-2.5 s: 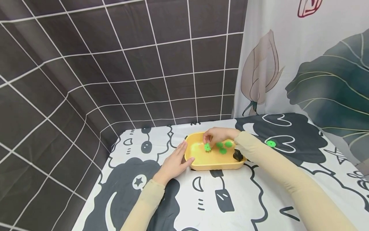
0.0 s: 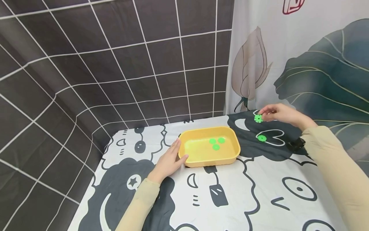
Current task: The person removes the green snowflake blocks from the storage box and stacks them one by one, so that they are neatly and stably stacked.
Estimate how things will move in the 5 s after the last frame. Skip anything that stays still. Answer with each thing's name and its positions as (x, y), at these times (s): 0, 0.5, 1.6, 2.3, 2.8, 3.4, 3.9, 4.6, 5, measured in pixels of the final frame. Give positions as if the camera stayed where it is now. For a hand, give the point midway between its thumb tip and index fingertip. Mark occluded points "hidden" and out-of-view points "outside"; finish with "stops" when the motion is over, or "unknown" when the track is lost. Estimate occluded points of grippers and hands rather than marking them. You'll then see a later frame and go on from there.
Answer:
green snowflake block: (258, 119) (263, 130) (261, 136) stops
right hand: (263, 117) (268, 128) (267, 134) (269, 135) (269, 136) (266, 137) stops

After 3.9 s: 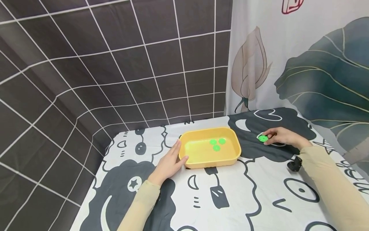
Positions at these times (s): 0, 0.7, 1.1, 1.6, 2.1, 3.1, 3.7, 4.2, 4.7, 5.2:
right hand: (267, 139) (267, 139) (266, 139) (271, 137) (267, 129) (235, 128) (216, 130) (212, 137) (213, 143) (214, 144)

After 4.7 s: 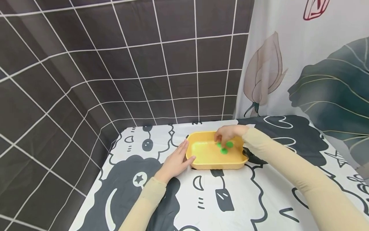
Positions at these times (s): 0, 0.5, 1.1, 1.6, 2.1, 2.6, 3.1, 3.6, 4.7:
green snowflake block: (220, 145) (220, 146) (215, 147) (217, 149) (217, 150) (218, 150) (218, 151) (216, 150) (227, 133)
right hand: (222, 145) (222, 146) (219, 146) (219, 148) (220, 148) (223, 151) (222, 151) (221, 149) (230, 132)

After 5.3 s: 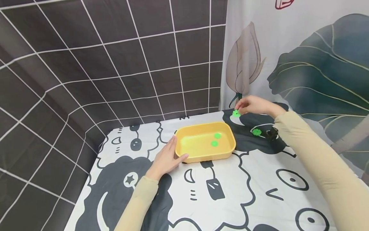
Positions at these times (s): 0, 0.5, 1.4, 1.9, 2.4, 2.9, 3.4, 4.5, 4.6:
green snowflake block: (236, 114) (255, 116) (257, 129) stops
right hand: (240, 112) (260, 114) (264, 126) (264, 128) (263, 129) (264, 130) (262, 130) (259, 133) (259, 133)

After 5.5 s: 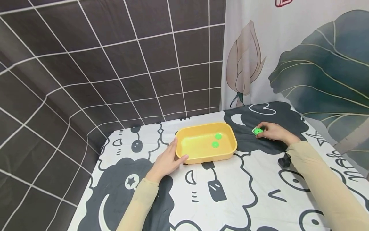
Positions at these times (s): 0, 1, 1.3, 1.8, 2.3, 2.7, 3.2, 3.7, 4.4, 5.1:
right hand: (260, 133) (260, 132) (260, 127) (248, 120) (232, 118) (223, 122) (218, 129) (216, 134) (216, 141) (215, 145)

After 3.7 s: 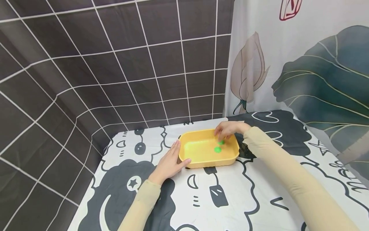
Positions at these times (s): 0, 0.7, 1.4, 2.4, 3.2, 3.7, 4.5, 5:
green snowflake block: (218, 150) (218, 150) (218, 150) (217, 151) (212, 147) (210, 144) (220, 133) (234, 125)
right hand: (219, 139) (219, 146) (218, 149) (219, 151) (214, 146) (213, 141) (223, 131) (239, 124)

